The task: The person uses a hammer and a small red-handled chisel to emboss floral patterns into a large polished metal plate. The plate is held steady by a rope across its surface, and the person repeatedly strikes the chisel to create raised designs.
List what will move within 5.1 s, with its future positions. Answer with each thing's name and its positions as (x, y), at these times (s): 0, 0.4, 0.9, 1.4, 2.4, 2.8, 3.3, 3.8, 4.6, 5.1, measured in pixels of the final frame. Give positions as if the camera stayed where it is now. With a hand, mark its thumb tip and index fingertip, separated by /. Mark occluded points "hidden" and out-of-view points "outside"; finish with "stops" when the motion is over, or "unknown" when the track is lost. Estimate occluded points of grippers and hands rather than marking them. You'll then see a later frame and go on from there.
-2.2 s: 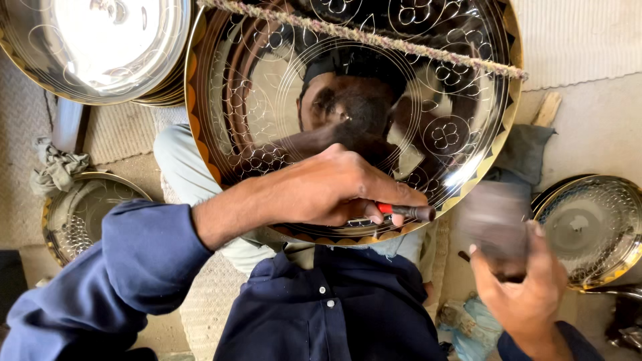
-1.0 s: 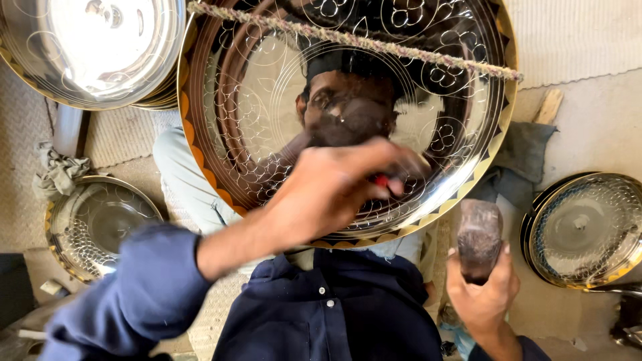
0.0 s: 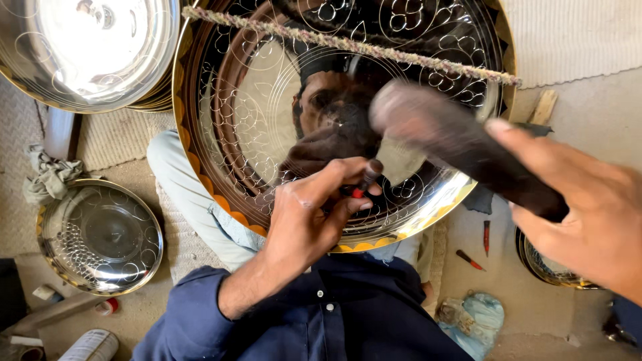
small red-handled chisel: (365, 183) (394, 208) (412, 223) (404, 219) (324, 195) (353, 184) (395, 207) (422, 212) (421, 230) (405, 198)
dark wooden mallet block: (466, 148) (506, 216) (501, 247) (475, 236) (398, 158) (452, 141) (465, 199) (515, 240) (492, 251) (586, 189)
left hand: (354, 196)/(370, 165) (374, 221)/(413, 191) (388, 225)/(440, 211) (380, 224)/(435, 206) (346, 203)/(313, 190) (362, 203)/(355, 171) (382, 220)/(418, 187) (401, 223)/(454, 196) (380, 228)/(448, 220) (374, 213)/(421, 176)
right hand: (511, 202)/(488, 121) (500, 250)/(541, 202) (479, 272)/(542, 255) (480, 263)/(531, 231) (511, 189)/(421, 140) (516, 198)/(462, 125) (499, 241)/(519, 180) (491, 268)/(552, 242) (496, 267)/(538, 255) (518, 231)/(598, 178)

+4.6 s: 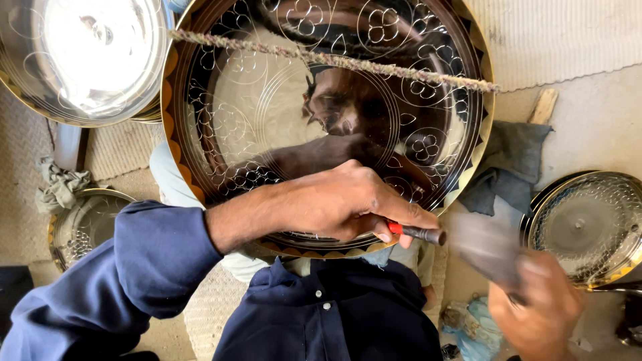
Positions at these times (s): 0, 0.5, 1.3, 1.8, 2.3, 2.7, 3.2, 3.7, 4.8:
small red-handled chisel: (411, 232) (395, 201) (344, 185) (326, 192) (357, 181) (391, 192) (283, 164) (253, 181) (311, 170)
dark wooden mallet block: (487, 253) (577, 191) (431, 167) (434, 82) (449, 132) (515, 156) (550, 166) (515, 139) (514, 251)
large engraved gold-rimmed metal plate: (328, 119) (328, 119) (328, 119) (328, 119) (328, 119) (328, 119) (328, 119) (317, 105) (336, 112)
left hand: (372, 230)/(438, 222) (365, 215)/(410, 179) (351, 200)/(344, 165) (349, 200)/(319, 183) (363, 199)/(358, 168) (373, 205)/(403, 171) (309, 179)/(283, 146) (272, 161)/(264, 152) (314, 194)/(321, 156)
right hand: (491, 269)/(531, 257) (511, 233)/(589, 179) (513, 201)/(454, 139) (503, 160)/(461, 70) (533, 183)/(456, 124) (516, 222)/(523, 156) (478, 202)/(561, 144) (444, 177)/(502, 141) (433, 230)/(502, 211)

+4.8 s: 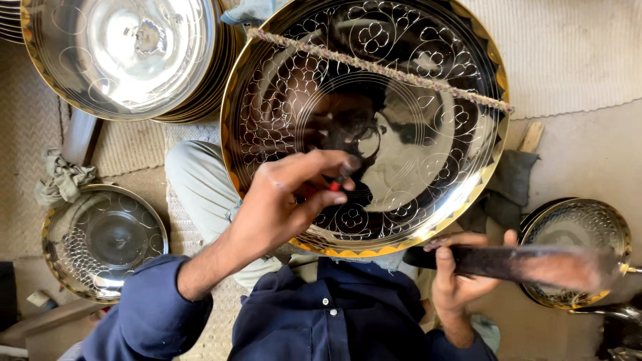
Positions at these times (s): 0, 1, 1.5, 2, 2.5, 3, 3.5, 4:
small red-handled chisel: (340, 176) (375, 234) (374, 213) (354, 186) (325, 177) (324, 178) (341, 180) (383, 212)
dark wooden mallet block: (517, 265) (459, 280) (441, 235) (506, 183) (438, 164) (478, 139) (456, 161) (478, 233)
left hand: (340, 199)/(352, 163) (352, 232)/(404, 235) (334, 208)/(385, 205) (340, 201)/(364, 164) (331, 192)/(317, 158) (335, 191)/(317, 158) (340, 195)/(346, 160) (361, 214)/(411, 207)
right hand: (440, 243)/(505, 227) (436, 291)/(462, 282) (446, 274)/(478, 239) (470, 238)/(506, 189) (495, 225)/(489, 171) (488, 206)/(521, 132) (482, 222)/(467, 158) (453, 264)/(500, 239)

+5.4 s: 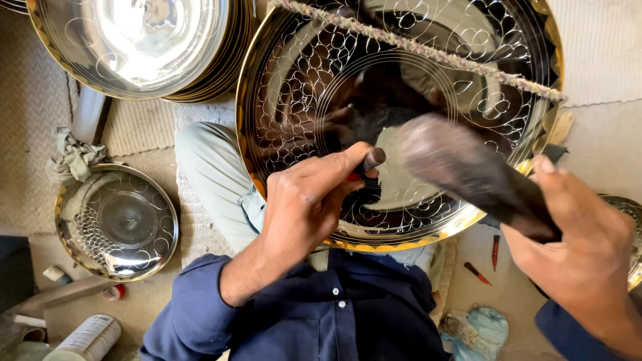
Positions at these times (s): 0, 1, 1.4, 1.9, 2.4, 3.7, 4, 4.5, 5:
small red-handled chisel: (364, 167) (340, 148) (396, 184) (397, 205) (402, 205) (352, 162) (343, 167) (353, 172) (390, 186)
dark wooden mallet block: (480, 175) (513, 128) (551, 261) (458, 241) (470, 250) (493, 181) (484, 175) (448, 162) (519, 178)
left hand: (357, 176)/(373, 144) (350, 167)/(343, 130) (368, 197)/(419, 169) (372, 205)/(427, 197) (377, 207)/(436, 204) (362, 181)/(354, 141) (356, 179)/(340, 145) (357, 182)/(352, 146) (374, 199)/(407, 167)
right hand: (512, 212)/(538, 155) (513, 216)/(555, 105) (468, 285)/(548, 252) (452, 274)/(494, 267) (440, 270)/(488, 265) (494, 226)/(542, 179) (514, 226)/(547, 182) (517, 219)/(496, 158) (507, 235)/(563, 176)

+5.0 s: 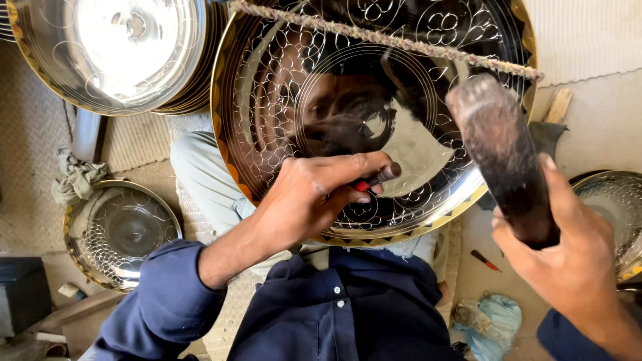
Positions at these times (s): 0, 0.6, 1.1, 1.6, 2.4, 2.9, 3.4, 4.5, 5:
small red-handled chisel: (373, 179) (394, 208) (396, 221) (393, 207) (339, 157) (375, 187) (403, 214) (383, 186) (379, 148)
dark wooden mallet block: (505, 160) (521, 226) (542, 275) (487, 236) (477, 160) (455, 192) (534, 254) (461, 204) (562, 252)
left hand: (361, 194)/(388, 159) (375, 211)/(421, 198) (370, 219)/(435, 225) (361, 203)/(420, 199) (348, 177)/(337, 143) (355, 193)/(388, 176) (365, 207)/(432, 209) (366, 193)/(404, 170) (375, 160)/(388, 130)
right hand: (500, 219)/(545, 154) (474, 258)/(525, 223) (468, 266)/(562, 272) (460, 259)/(514, 237) (517, 201)/(516, 166) (488, 233)/(518, 189) (469, 263)/(552, 252) (485, 240)/(527, 207) (471, 226)/(539, 211)

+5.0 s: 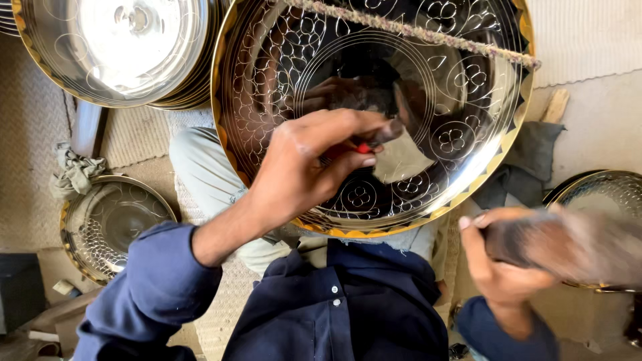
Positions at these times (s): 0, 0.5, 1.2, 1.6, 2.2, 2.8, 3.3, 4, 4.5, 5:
small red-handled chisel: (375, 140) (416, 161) (420, 172) (422, 184) (409, 200) (417, 193) (394, 148) (366, 139) (397, 157) (412, 181)
dark wooden mallet block: (562, 246) (542, 228) (491, 207) (484, 213) (461, 229) (480, 223) (505, 156) (465, 126) (514, 147) (510, 204)
left hand: (372, 153)/(384, 121) (398, 175)/(450, 138) (396, 181)/(453, 156) (391, 185)/(458, 174) (389, 201)/(446, 211) (390, 191)/(455, 190) (376, 155)/(410, 123) (364, 154)/(374, 112) (378, 170)/(411, 136) (381, 185)/(442, 168)
right hand: (470, 221)/(538, 204) (457, 238)/(504, 229) (484, 238)/(528, 221) (461, 249)/(510, 231) (450, 238)/(487, 249) (461, 244)/(495, 238) (503, 209)/(558, 157) (518, 184)/(511, 106) (532, 187)/(575, 145) (468, 237)/(535, 201)

